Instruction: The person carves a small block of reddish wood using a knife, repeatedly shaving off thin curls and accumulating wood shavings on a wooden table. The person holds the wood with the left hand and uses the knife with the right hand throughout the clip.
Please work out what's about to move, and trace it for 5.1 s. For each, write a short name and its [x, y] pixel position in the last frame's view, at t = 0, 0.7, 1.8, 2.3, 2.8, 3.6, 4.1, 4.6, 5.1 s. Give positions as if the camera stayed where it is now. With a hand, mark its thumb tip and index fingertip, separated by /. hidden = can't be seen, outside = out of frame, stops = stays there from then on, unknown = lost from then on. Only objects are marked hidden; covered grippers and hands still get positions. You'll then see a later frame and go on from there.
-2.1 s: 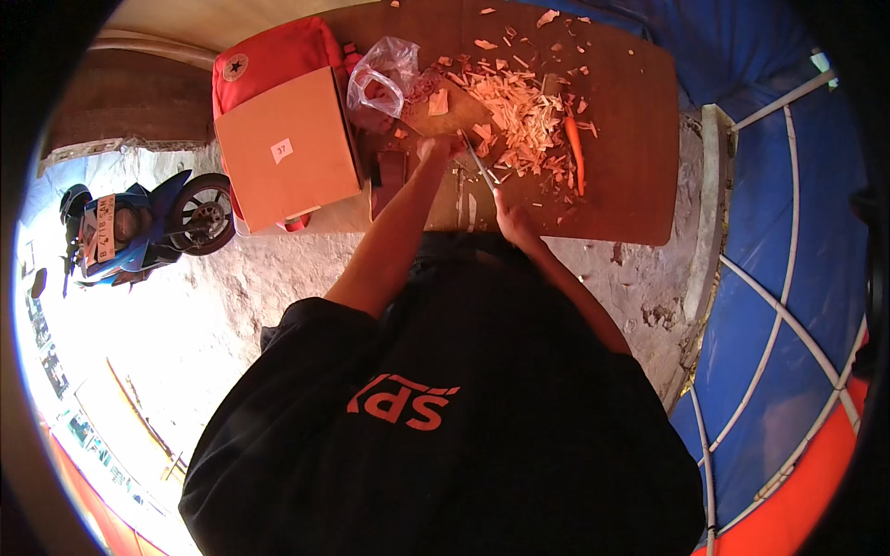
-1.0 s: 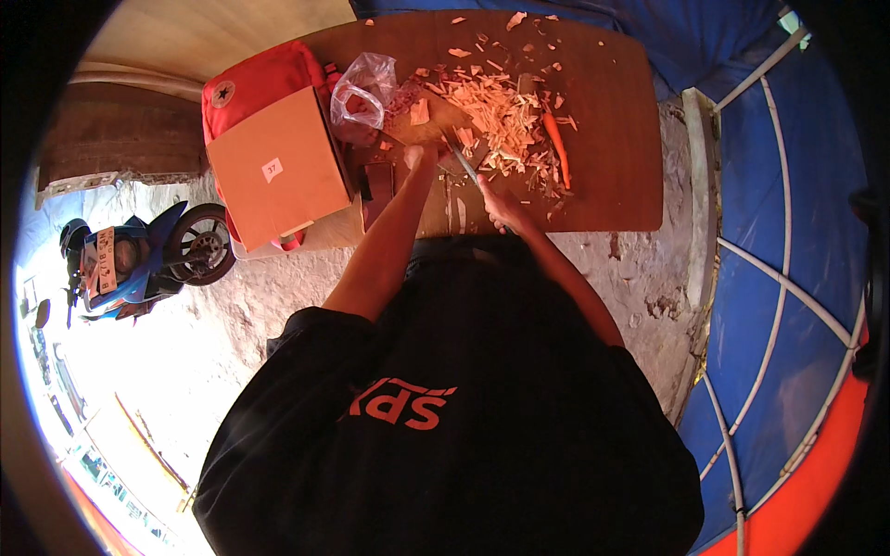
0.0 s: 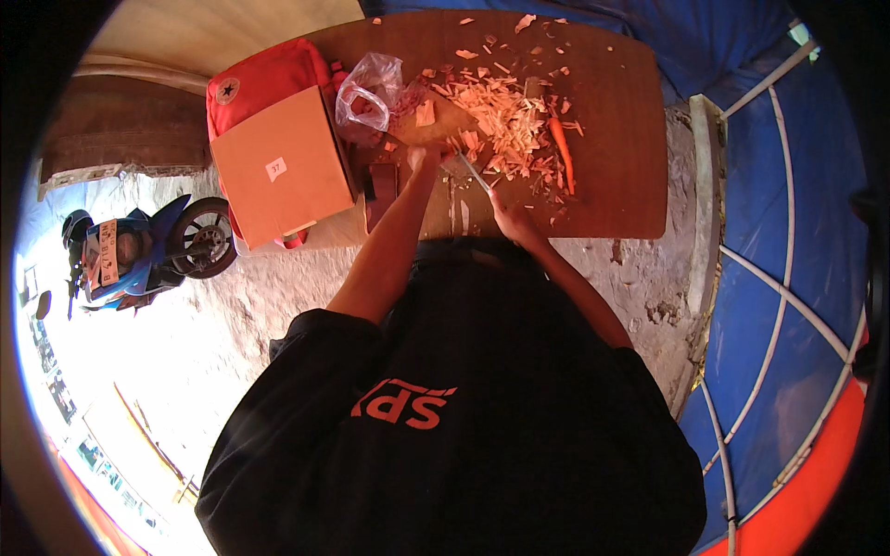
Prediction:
right hand: [487, 197]/[503, 210] [489, 182]/[500, 221] [479, 188]/[494, 190] [483, 179]/[498, 213] [478, 189]/[491, 219] [468, 194]/[471, 168] [482, 187]/[491, 219] [476, 184]/[489, 214] [473, 208]/[476, 182]

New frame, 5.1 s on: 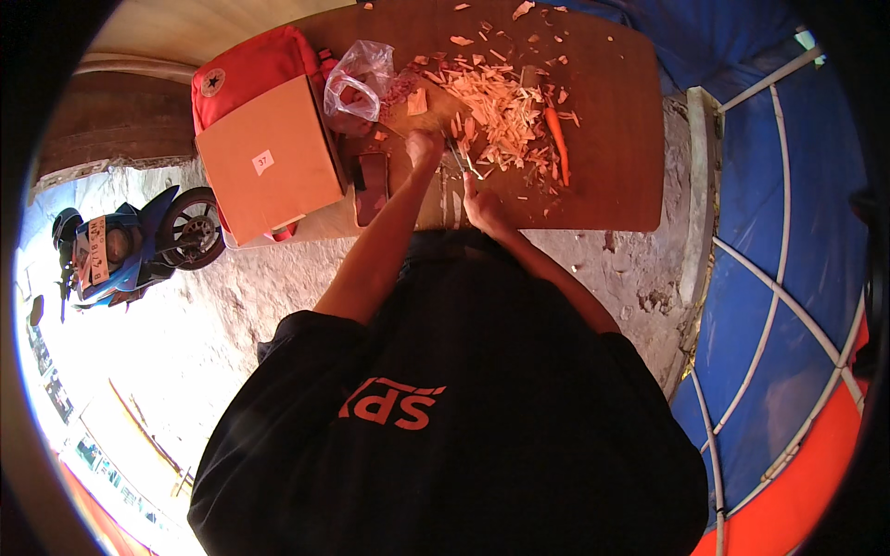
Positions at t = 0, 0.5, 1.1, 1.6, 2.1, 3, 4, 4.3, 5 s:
long kitchen knife: [456, 156] [462, 146] [494, 151] [454, 157] [471, 158] [464, 159] [475, 151] [491, 144] [458, 157]
small reddish-orange block: [442, 142] [445, 140] [456, 142] [408, 146] [439, 140] [442, 141] [442, 135] [445, 136] [424, 144]
left hand: [435, 132]/[435, 137] [439, 134]/[439, 144] [451, 136]/[444, 142] [403, 139]/[403, 141] [439, 133]/[438, 137] [436, 131]/[434, 140] [433, 130]/[435, 137] [440, 128]/[436, 130] [426, 136]/[425, 145]
right hand: [466, 198]/[469, 171] [468, 157]/[479, 185] [501, 169]/[506, 199] [473, 177]/[488, 208] [480, 181]/[491, 203] [476, 188]/[487, 184] [486, 166]/[501, 195] [498, 157]/[510, 192] [476, 171]/[495, 200]

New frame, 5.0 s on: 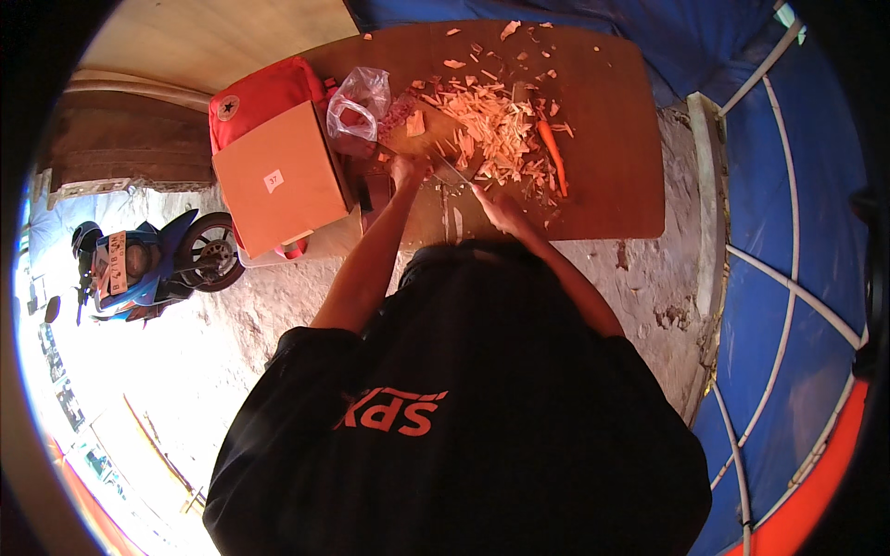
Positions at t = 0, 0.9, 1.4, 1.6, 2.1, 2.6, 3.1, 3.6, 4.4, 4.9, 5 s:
long kitchen knife: [458, 175] [464, 184] [466, 184] [464, 183] [454, 172] [482, 172] [502, 178] [448, 173] [466, 180] stops
small reddish-orange block: [427, 165] [441, 166] [439, 165] [438, 164] [439, 164] [443, 159] [467, 141] [410, 151] [444, 160] stops
left hand: [428, 158]/[428, 167] [439, 156]/[436, 166] [435, 153]/[436, 165] [437, 159]/[433, 168] [435, 152]/[437, 164] [435, 148]/[439, 156] [464, 140]/[459, 136] [409, 146]/[410, 147] [432, 154]/[432, 155] stops
right hand: [475, 187]/[497, 216] [480, 196]/[491, 227] [481, 192]/[488, 226] [478, 191]/[487, 230] [466, 200]/[466, 179] [495, 188]/[507, 218] [511, 196]/[518, 227] [475, 195]/[494, 213] [479, 195]/[495, 221] [474, 212]/[486, 199] [474, 212]/[486, 197]

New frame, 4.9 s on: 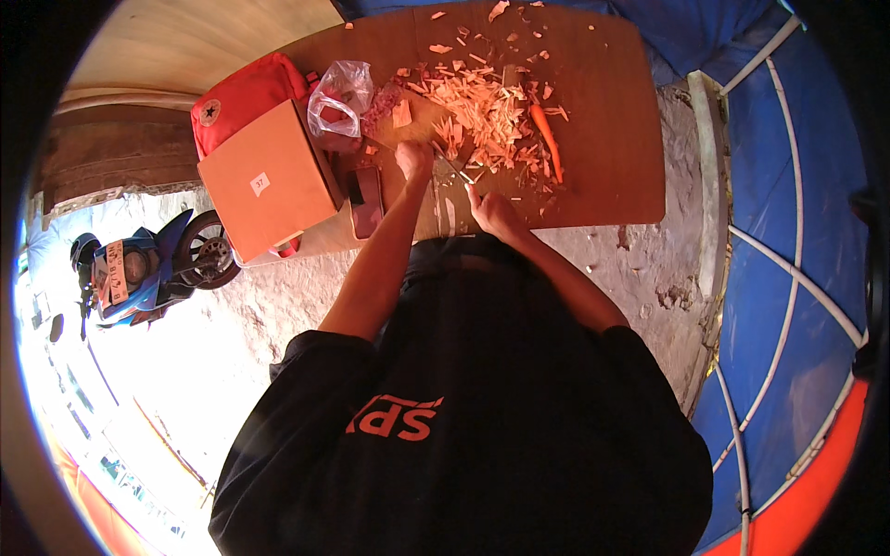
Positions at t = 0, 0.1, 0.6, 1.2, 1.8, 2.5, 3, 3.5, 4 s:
long kitchen knife: [456, 170] [456, 170] [457, 171] [454, 169] [454, 170] [469, 167] [501, 149] [535, 164] [456, 172]
small reddish-orange block: [432, 153] [432, 153] [433, 151] [431, 152] [431, 154] [433, 152] [437, 139] [448, 126] [397, 131]
left hand: [422, 143]/[421, 147] [422, 143]/[421, 146] [425, 144]/[423, 147] [418, 144]/[418, 147] [420, 149]/[422, 151] [425, 148]/[424, 150] [439, 135]/[436, 138] [457, 130]/[450, 125] [402, 128]/[398, 125]
right hand: [467, 201]/[480, 185] [467, 201]/[480, 184] [473, 188]/[492, 209] [467, 186]/[488, 209] [469, 193]/[484, 196] [491, 192]/[511, 209] [516, 196]/[527, 196] [537, 210]/[544, 215] [486, 205]/[499, 216]

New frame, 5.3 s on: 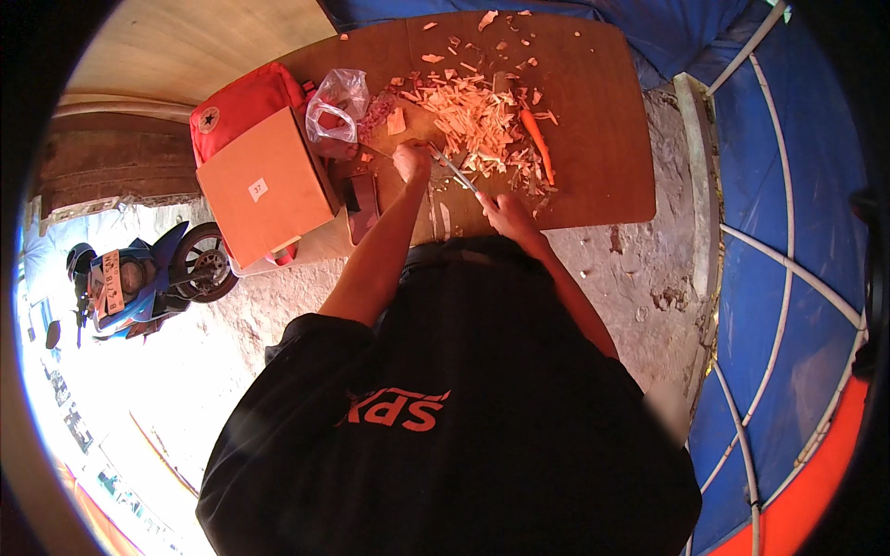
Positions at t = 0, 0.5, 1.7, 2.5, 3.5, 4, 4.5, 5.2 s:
long kitchen knife: [459, 174] [454, 169] [452, 171] [460, 177] [509, 174] [450, 177] [463, 180] [458, 176]
small reddish-orange block: [430, 152] [429, 152] [426, 152] [427, 153] [445, 118] [401, 152] [432, 158] [430, 163]
left hand: [422, 148]/[422, 144] [423, 147]/[423, 147] [420, 150]/[420, 149] [424, 149]/[422, 150] [451, 124]/[445, 120] [400, 156]/[399, 155] [429, 155]/[431, 158] [425, 156]/[430, 157]
right hand: [479, 195]/[496, 217] [473, 189]/[488, 208] [473, 193]/[486, 206] [486, 197]/[499, 207] [528, 205]/[530, 225] [476, 199]/[489, 207] [478, 190]/[484, 217] [478, 194]/[500, 218]

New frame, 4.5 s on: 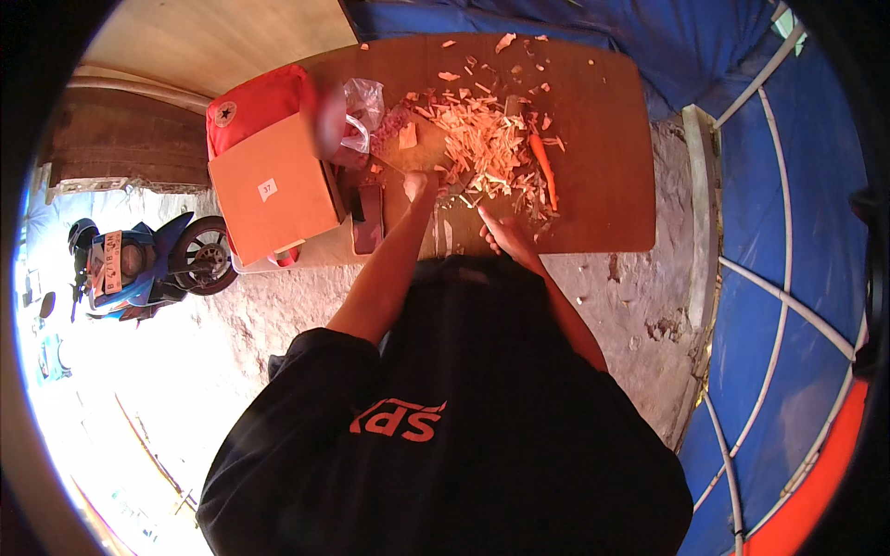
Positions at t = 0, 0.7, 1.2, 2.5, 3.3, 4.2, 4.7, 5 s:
long kitchen knife: [469, 199] [464, 195] [451, 180] [465, 186] [452, 180] [456, 187] [451, 184] [449, 181]
right hand: [482, 210]/[486, 237] [482, 214]/[502, 240] [468, 196]/[492, 216] [474, 199]/[495, 226] [468, 196]/[485, 212] [470, 196]/[495, 221] [467, 203]/[487, 213] [464, 198]/[481, 207]

